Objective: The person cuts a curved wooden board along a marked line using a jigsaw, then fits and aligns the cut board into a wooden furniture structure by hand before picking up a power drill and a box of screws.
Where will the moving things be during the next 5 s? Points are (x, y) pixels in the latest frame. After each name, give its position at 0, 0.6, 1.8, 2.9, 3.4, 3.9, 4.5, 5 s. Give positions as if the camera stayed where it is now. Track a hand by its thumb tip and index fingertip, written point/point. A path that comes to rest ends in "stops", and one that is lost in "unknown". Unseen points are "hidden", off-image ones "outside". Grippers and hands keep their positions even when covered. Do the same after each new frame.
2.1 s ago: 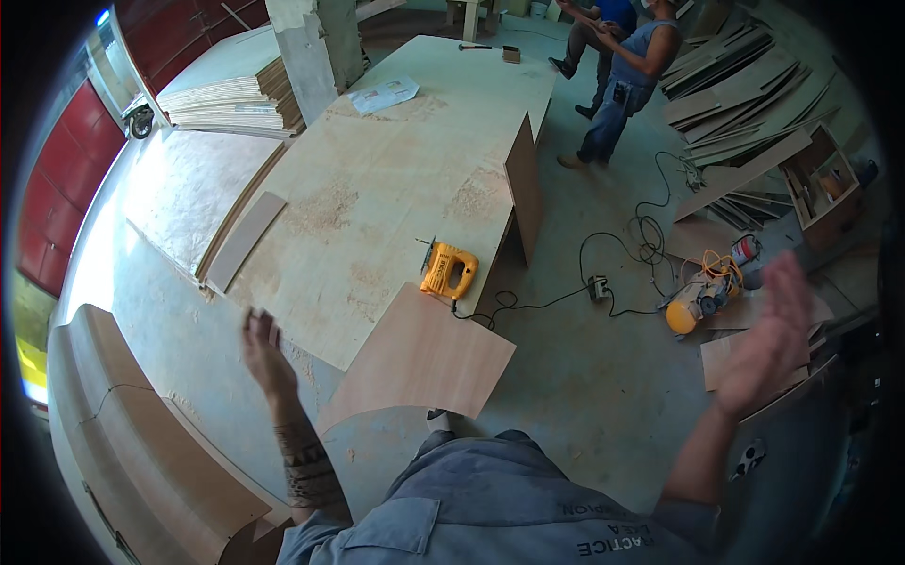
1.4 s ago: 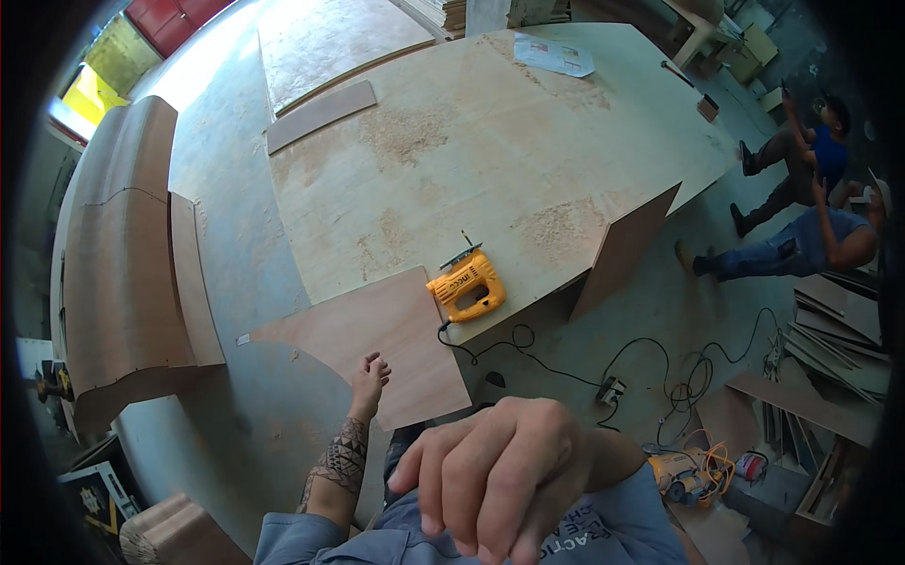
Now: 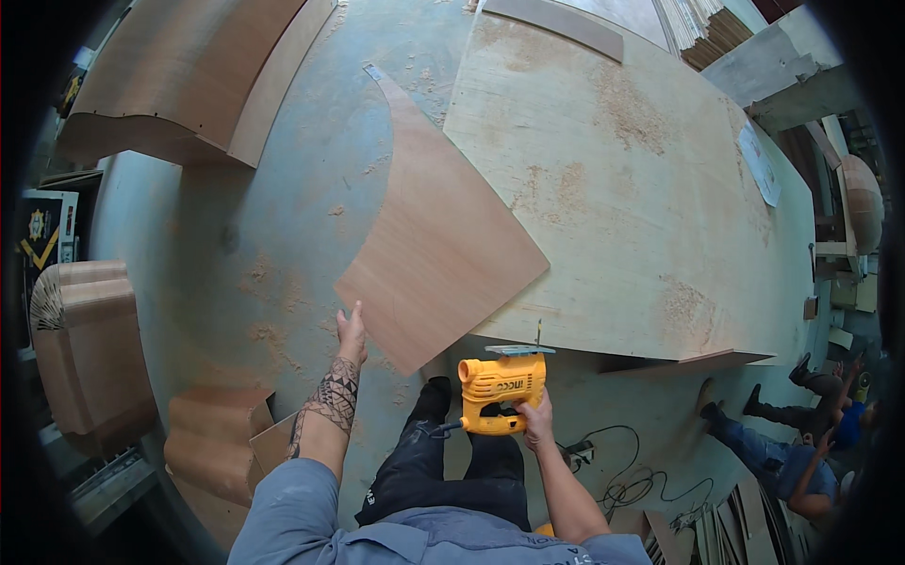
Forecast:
yellow jigsaw: (501, 388) (416, 387) (407, 420) (402, 416) (402, 415) (404, 416) (399, 409) (395, 408)
curved plywood board with tapered tip: (436, 243) (430, 245) (450, 277) hidden hidden (451, 277) (453, 275) hidden
left hand: (361, 304)/(348, 307) (473, 430)/(436, 380) (438, 440)/(426, 436) (436, 437)/(422, 433) (434, 434)/(423, 433) stops
right hand: (517, 403)/(525, 388) (435, 385)/(473, 380) (488, 246)/(520, 223) unknown

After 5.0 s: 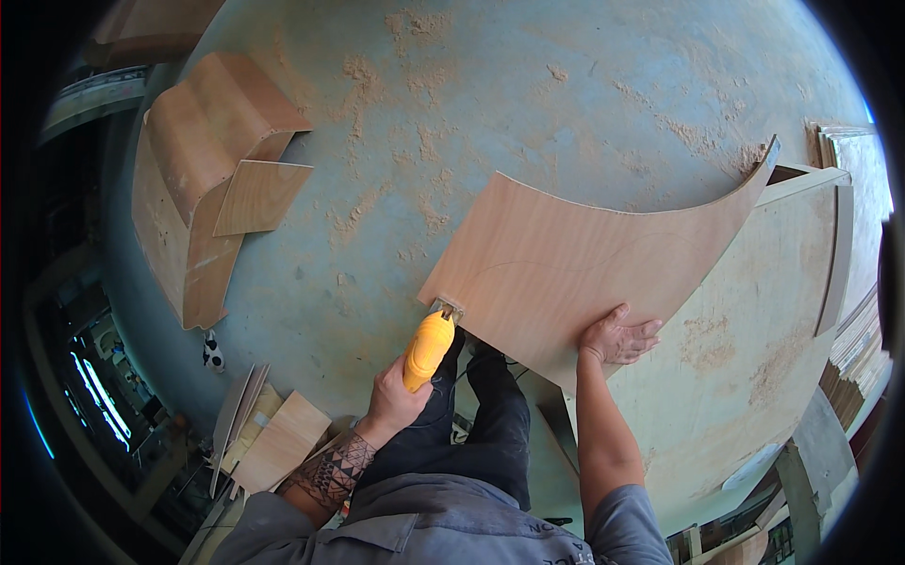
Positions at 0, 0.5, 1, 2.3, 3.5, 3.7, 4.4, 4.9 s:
yellow jigsaw: (430, 346) (433, 343) (436, 340) (442, 327) (450, 316) (451, 314) (451, 307) (452, 304)
left hand: (428, 378)/(417, 364) (428, 377)/(418, 362) (433, 374)/(422, 358) (438, 360)/(426, 351) (446, 352)/(434, 342) (447, 350)/(435, 339) (441, 343)/(432, 331) (435, 341)/(429, 324)

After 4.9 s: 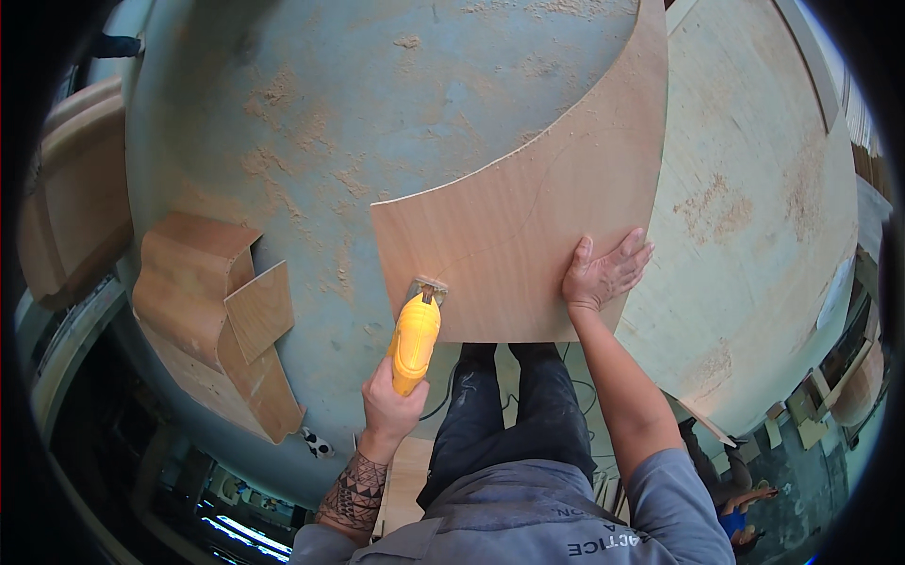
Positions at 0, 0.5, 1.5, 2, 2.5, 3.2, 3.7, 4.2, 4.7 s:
yellow jigsaw: (417, 336) (419, 333) (419, 324) (402, 363) (405, 359) (407, 357) (406, 355) (407, 352) (408, 347)
curved plywood board with tapered tip: (526, 226) (534, 225) (526, 225) (487, 240) (496, 239) stops
left hand: (421, 376)/(407, 365) (425, 372)/(410, 362) (427, 356)/(414, 341) (419, 391)/(405, 379) (412, 388)/(399, 382) (413, 389)/(403, 377) (412, 388)/(400, 376) (411, 385)/(400, 375) (412, 380)/(400, 373)
right hand: (582, 237)/(643, 232) (580, 237)/(642, 230) (578, 223)/(642, 220) (531, 250)/(582, 219) (540, 259)/(589, 228) (536, 262)/(588, 230) stops

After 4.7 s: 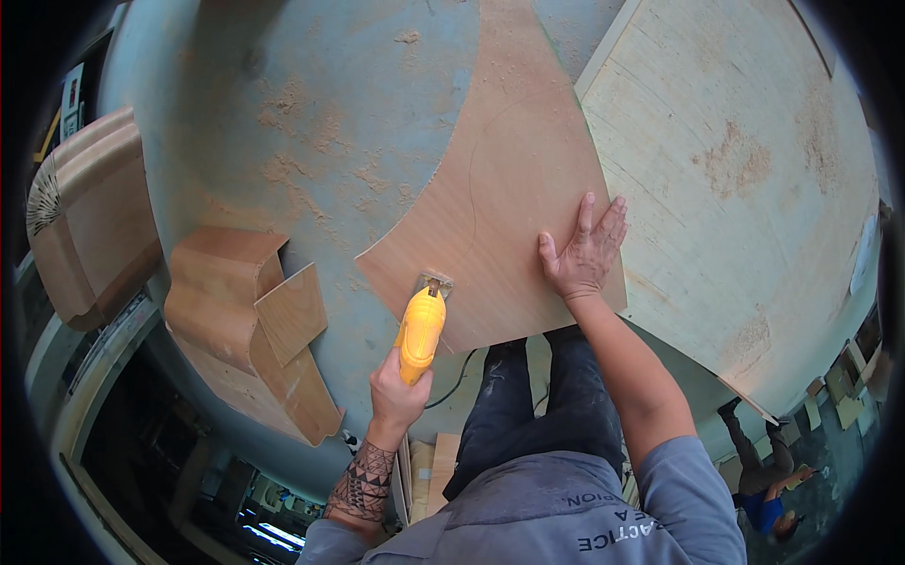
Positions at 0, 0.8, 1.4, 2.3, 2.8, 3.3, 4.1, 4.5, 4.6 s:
yellow jigsaw: (423, 328) (424, 321) (426, 316) (432, 310) (439, 306) (443, 302) (449, 297) stops
curved plywood board with tapered tip: (502, 219) (502, 217) (497, 212) (501, 205) (502, 200) (502, 195) (503, 192) (499, 201) (503, 202)
left hand: (428, 361)/(416, 355) (427, 358)/(413, 348) (427, 351)/(415, 342) (429, 345)/(418, 333) (437, 341)/(424, 331) (445, 337)/(430, 331) (454, 334)/(439, 324) (461, 329)/(447, 316) (463, 330)/(449, 316)

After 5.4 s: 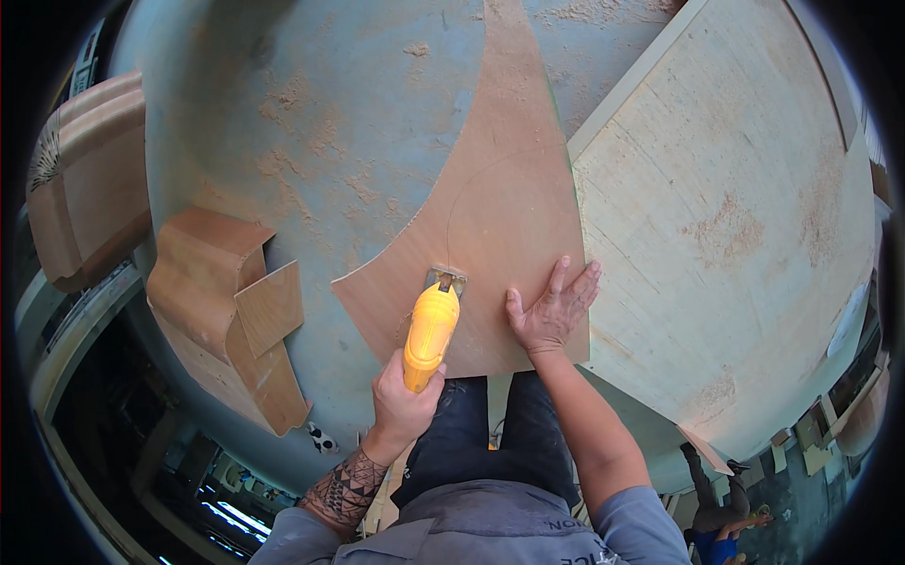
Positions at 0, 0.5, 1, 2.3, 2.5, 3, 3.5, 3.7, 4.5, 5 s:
yellow jigsaw: (433, 329) (434, 327) (434, 324) (426, 310) (428, 311) (430, 337) (432, 345) (431, 347) (425, 343) (421, 339)
curved plywood board with tapered tip: (491, 247) (491, 246) (491, 245) (492, 237) (493, 233) (478, 258) (486, 262) (483, 264) (489, 264) (493, 257)
left hand: (438, 367)/(425, 349) (446, 365)/(429, 359) (448, 364)/(431, 353) (447, 352)/(429, 333) (453, 353)/(434, 331) (453, 373)/(438, 358) (459, 378)/(448, 369) (455, 378)/(440, 368) (445, 380)/(427, 371) (444, 375)/(426, 365)
right hand: (512, 289)/(568, 256) (513, 292)/(568, 258) (512, 294)/(569, 259) (511, 297)/(569, 261) (513, 292)/(569, 257) (508, 308)/(547, 268) (557, 223)/(605, 203) (550, 229)/(604, 208) (547, 237)/(610, 215) (553, 239)/(613, 217)

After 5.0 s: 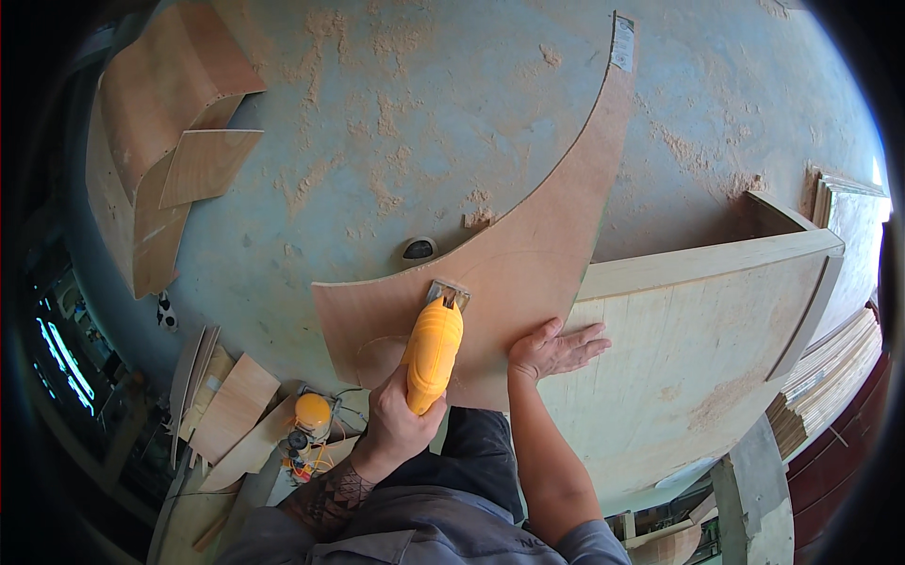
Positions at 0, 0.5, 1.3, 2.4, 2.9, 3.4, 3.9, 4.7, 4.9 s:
yellow jigsaw: (434, 347) (435, 344) (439, 335) (444, 324) (448, 319) (451, 314) (455, 309) (469, 302) (471, 301)
left hand: (444, 391)/(430, 375) (445, 387)/(432, 372) (443, 378)/(434, 354) (439, 367)/(431, 348) (443, 363)/(436, 343) (442, 360)/(434, 339) (442, 358)/(437, 334) (452, 351)/(448, 327) (452, 349)/(449, 325)
right hand: (559, 316)/(605, 328) (559, 316)/(604, 329) (553, 318)/(602, 329) (548, 321)/(597, 330) (545, 322)/(594, 330) (541, 321)/(592, 329) stops

